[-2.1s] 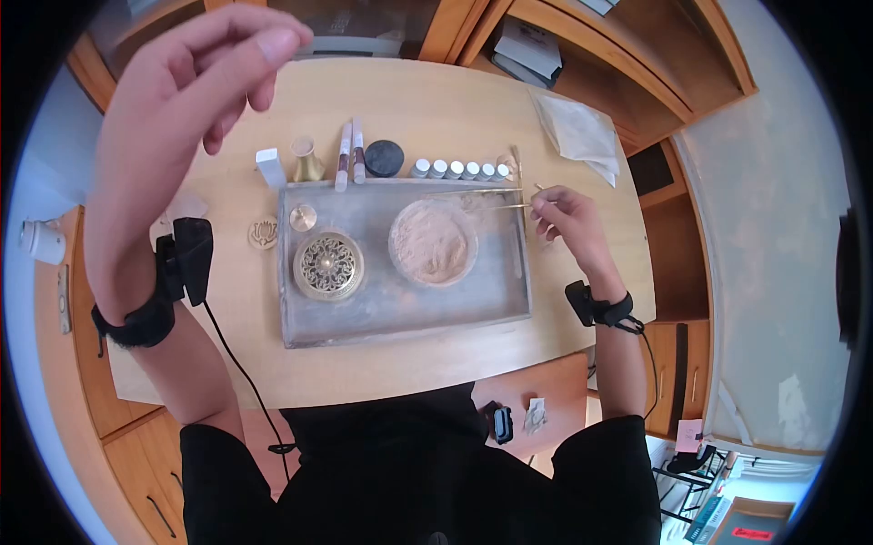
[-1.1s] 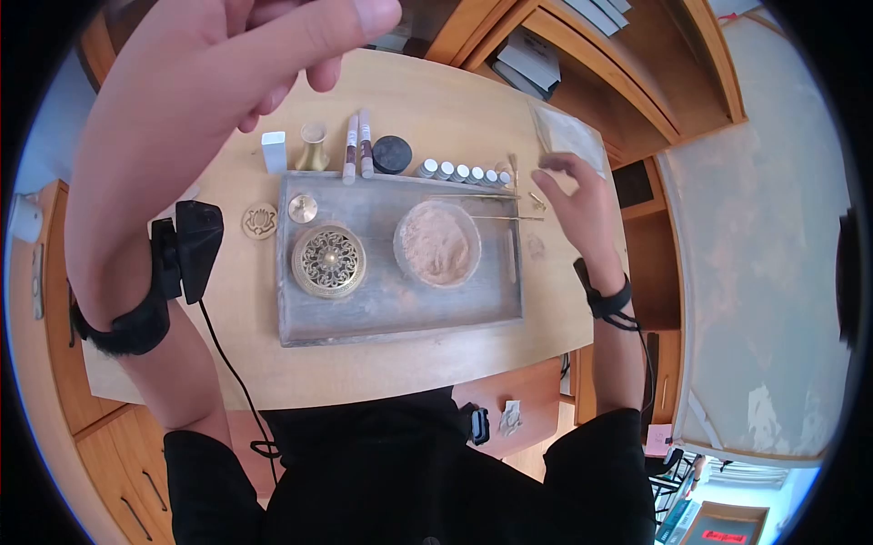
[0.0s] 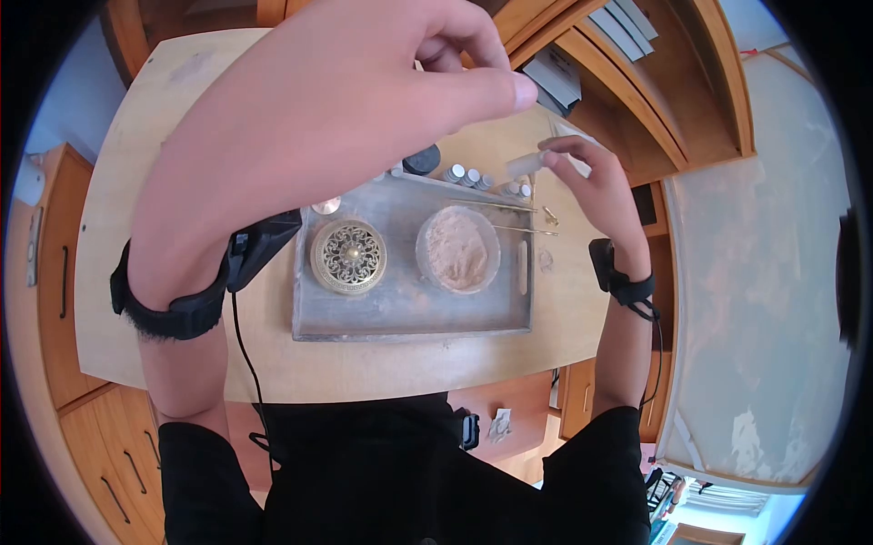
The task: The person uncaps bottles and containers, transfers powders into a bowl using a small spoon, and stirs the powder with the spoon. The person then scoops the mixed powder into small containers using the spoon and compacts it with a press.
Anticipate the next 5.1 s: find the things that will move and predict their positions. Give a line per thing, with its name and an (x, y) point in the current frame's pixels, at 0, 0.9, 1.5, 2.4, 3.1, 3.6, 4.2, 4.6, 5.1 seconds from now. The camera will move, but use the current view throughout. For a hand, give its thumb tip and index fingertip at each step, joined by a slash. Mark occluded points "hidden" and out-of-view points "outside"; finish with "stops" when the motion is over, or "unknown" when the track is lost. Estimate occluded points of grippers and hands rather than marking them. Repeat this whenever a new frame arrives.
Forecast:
small brass spoon: (521, 229) (521, 229) (521, 229) (521, 229) (521, 229) (525, 231) (562, 196) (555, 141) (549, 196)
small frosted bottle: (522, 165) (514, 157) (505, 149) (478, 188) (473, 175) (472, 176) (460, 179) (439, 150) (442, 175)
silver screw cap: (543, 158) (539, 118) hidden hidden (562, 269) (557, 269) stops
left hand: (549, 103)/(498, 121) (508, 158)/(493, 127) (498, 171)/(485, 153) (459, 205)/(450, 175) (464, 200)/(457, 167) (462, 201)/(460, 171) (449, 196)/(449, 162) (433, 170)/(432, 138) (444, 196)/(452, 169)
right hand: (545, 161)/(549, 157) (514, 131)/(528, 121) (521, 160)/(528, 135) (535, 192)/(528, 179) (559, 275)/(563, 270) (541, 241)/(546, 235) (574, 214)/(573, 207) (568, 157)/(567, 152) (562, 201)/(559, 192)

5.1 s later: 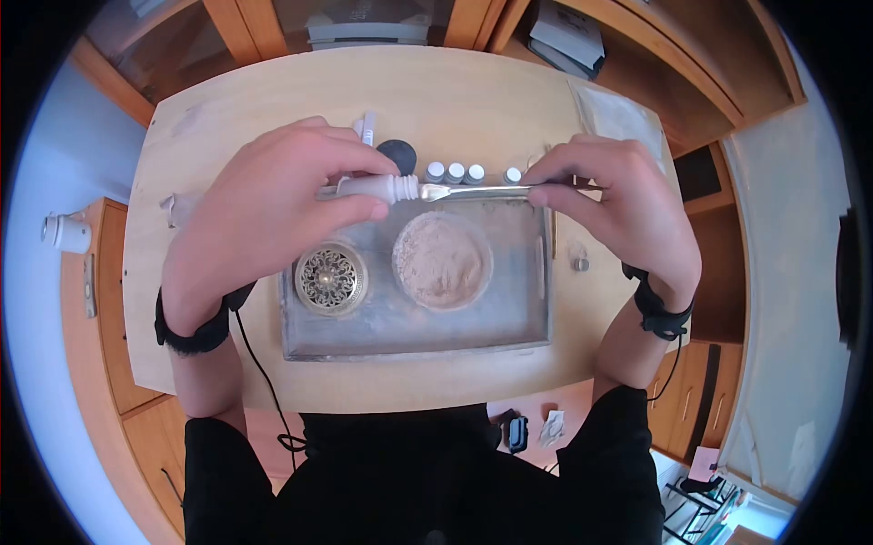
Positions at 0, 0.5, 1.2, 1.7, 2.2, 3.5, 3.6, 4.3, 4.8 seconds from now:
small brass spoon: (502, 188) (484, 207) (491, 238) (508, 234) (503, 234) (490, 245) (506, 242) (506, 241) (479, 243)
small frosted bottle: (374, 189) (394, 212) (402, 241) (398, 235) (402, 233) (411, 242) stops
left hand: (371, 215)/(384, 180) (386, 237)/(403, 202) (396, 262)/(402, 228) (395, 259)/(399, 224) (403, 263)/(407, 221) (407, 263)/(411, 229) (402, 262)/(406, 229) (405, 264)/(409, 231) (409, 269)/(411, 231)
right hand: (538, 189)/(535, 177) (505, 212)/(501, 195) (518, 234)/(516, 220) (533, 231)/(536, 221) (528, 234)/(531, 224) (515, 239)/(522, 235) (529, 239)/(534, 234) (525, 239)/(532, 230) (508, 234)/(509, 228)

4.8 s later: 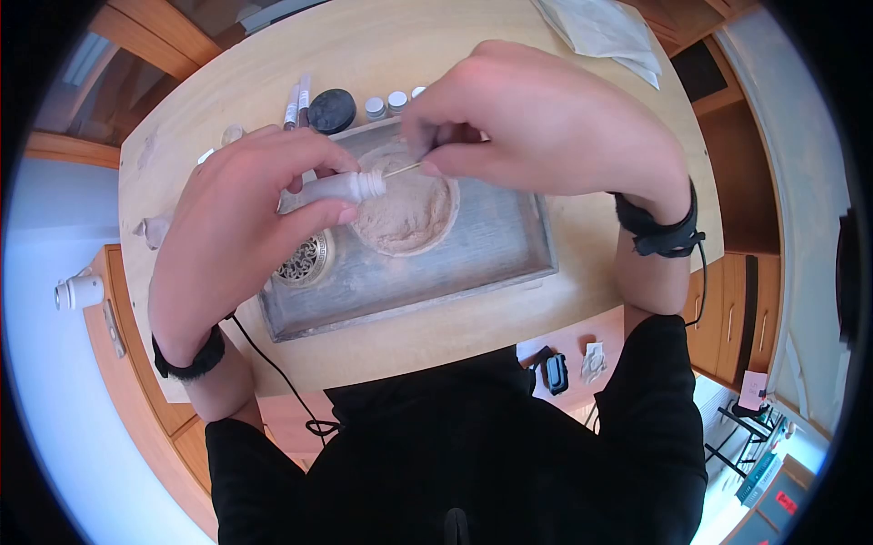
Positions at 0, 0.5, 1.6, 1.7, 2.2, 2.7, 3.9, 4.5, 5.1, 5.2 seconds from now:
small brass spoon: (408, 168) (410, 163) (442, 144) (435, 145) (446, 146) (410, 155) (396, 160) (415, 163) (459, 154) (460, 151)
small frosted bottle: (340, 189) (340, 189) (322, 185) (323, 184) (324, 183) (323, 177) (328, 175) (343, 182) (343, 189) (352, 192)
left hand: (346, 220)/(339, 177) (349, 221)/(343, 176) (329, 215)/(330, 168) (333, 215)/(332, 167) (333, 212)/(334, 166) (322, 209)/(331, 159) (328, 210)/(333, 161) (341, 219)/(347, 164) (329, 213)/(346, 169) (330, 214)/(355, 173)
right hand: (449, 148)/(454, 142) (442, 149)/(447, 138) (475, 140)/(479, 125) (469, 137)/(474, 122) (479, 143)/(486, 132) (455, 143)/(461, 134) (437, 147)/(445, 139) (453, 156)/(460, 144) (488, 144)/(488, 135) (487, 142)/(490, 133)

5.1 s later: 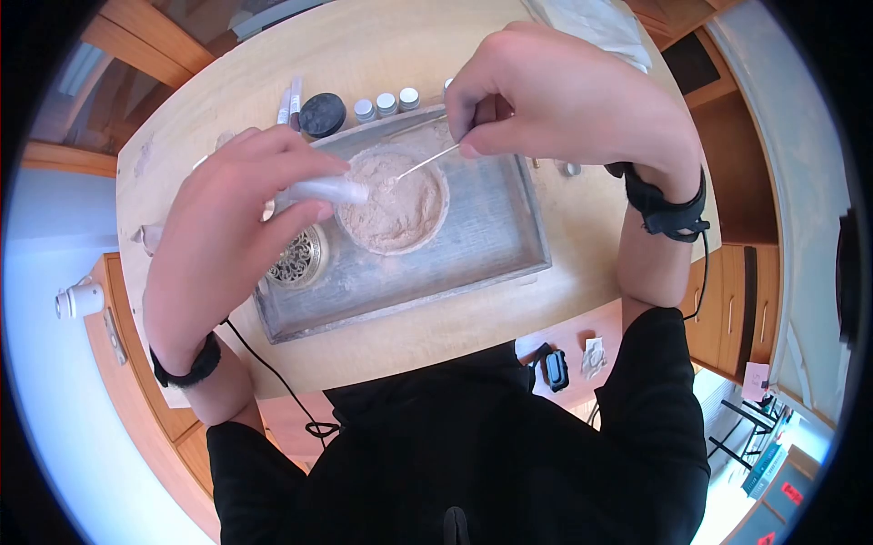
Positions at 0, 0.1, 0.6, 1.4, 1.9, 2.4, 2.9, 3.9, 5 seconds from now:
small brass spoon: (445, 151) (446, 148) (443, 146) (432, 160) (447, 138) (425, 131) (427, 131) (433, 147) (447, 136)
small frosted bottle: (331, 189) (341, 192) (345, 184) (351, 189) (337, 181) (341, 185) (343, 185) (343, 193) (338, 178)
left hand: (318, 214)/(333, 170) (319, 215)/(343, 174) (331, 211)/(341, 167) (344, 189)/(337, 170) (333, 196)/(330, 167) (322, 214)/(335, 174) (317, 209)/(339, 174) (348, 179)/(297, 196) (330, 183)/(289, 184)
right hand: (473, 140)/(473, 131) (471, 138)/(475, 129) (468, 129)/(474, 117) (450, 155)/(459, 138) (467, 132)/(476, 116) (451, 130)/(460, 116) (459, 130)/(469, 118) (452, 155)/(458, 138) (455, 124)/(474, 114)

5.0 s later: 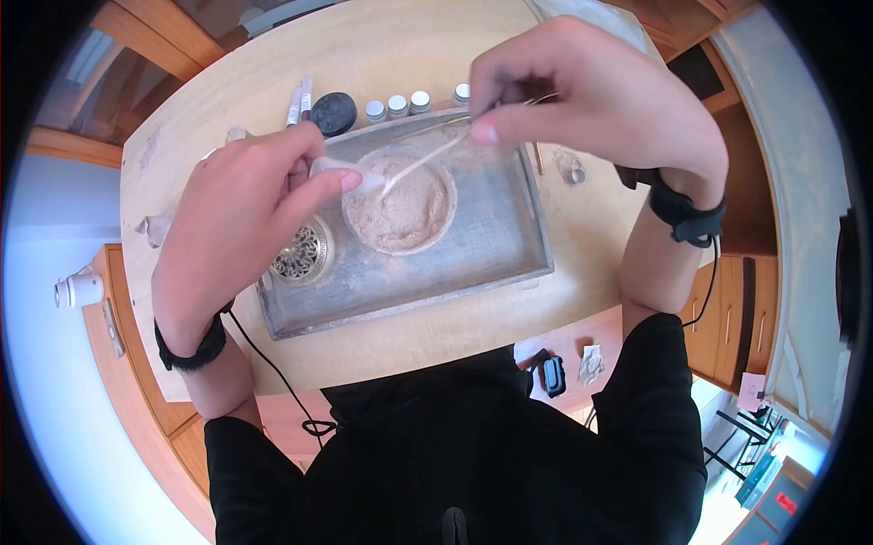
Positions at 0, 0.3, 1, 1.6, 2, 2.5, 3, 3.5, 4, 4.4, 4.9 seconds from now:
small brass spoon: (460, 139) (444, 127) (444, 122) (444, 104) (396, 220) (394, 159) (417, 84) (460, 96) (499, 109) (467, 148) (435, 150)
small frosted bottle: (349, 176) (365, 177) (358, 174) (362, 177) (355, 187) (366, 194) (358, 192) (349, 187) (339, 181) (330, 176) (310, 160)
left hand: (342, 181)/(300, 180) (351, 202)/(348, 163) (334, 202)/(350, 162) (349, 179)/(317, 173) (346, 172)/(312, 172) (359, 177)/(322, 176) (349, 202)/(334, 174) (364, 212)/(361, 179) (325, 207)/(327, 159) (285, 183)/(302, 138) (271, 176)/(288, 141)
right hand: (468, 128)/(487, 119) (469, 117)/(484, 110) (467, 116)/(481, 107) (501, 99)/(519, 91) (495, 202)/(500, 174) (486, 163)/(489, 143) (502, 87)/(515, 85) (499, 177)/(512, 177) (556, 127)/(564, 128) (520, 142)/(522, 133) (488, 145)/(485, 134)

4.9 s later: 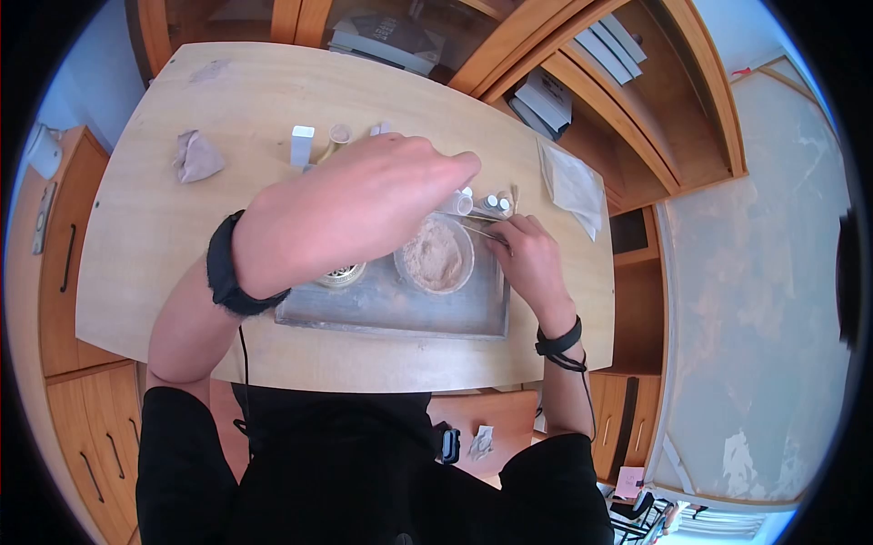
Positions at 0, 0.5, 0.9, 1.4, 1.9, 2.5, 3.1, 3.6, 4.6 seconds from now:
small frosted bottle: (456, 203) (456, 205) (452, 203) (455, 174) (470, 181) (474, 201) (474, 212) (468, 205) (468, 202)
silver screw cap: (528, 282) (528, 282) (565, 252) (519, 161) (499, 172) (499, 192) (500, 203) stops
left hand: (420, 194)/(444, 182) (422, 211)/(432, 188) (416, 211)/(422, 188) (439, 187)/(444, 162) (461, 197)/(457, 171) (466, 219)/(464, 194) (465, 227)/(465, 202) (462, 217)/(460, 191) (455, 211)/(455, 187)
right hand: (493, 243)/(495, 235) (545, 274)/(552, 265) (559, 258)/(562, 250) (517, 180)/(530, 166) (494, 188)/(495, 160) (494, 210)/(497, 185) (491, 218)/(497, 195) (480, 198)/(499, 190) (480, 202)/(494, 207)

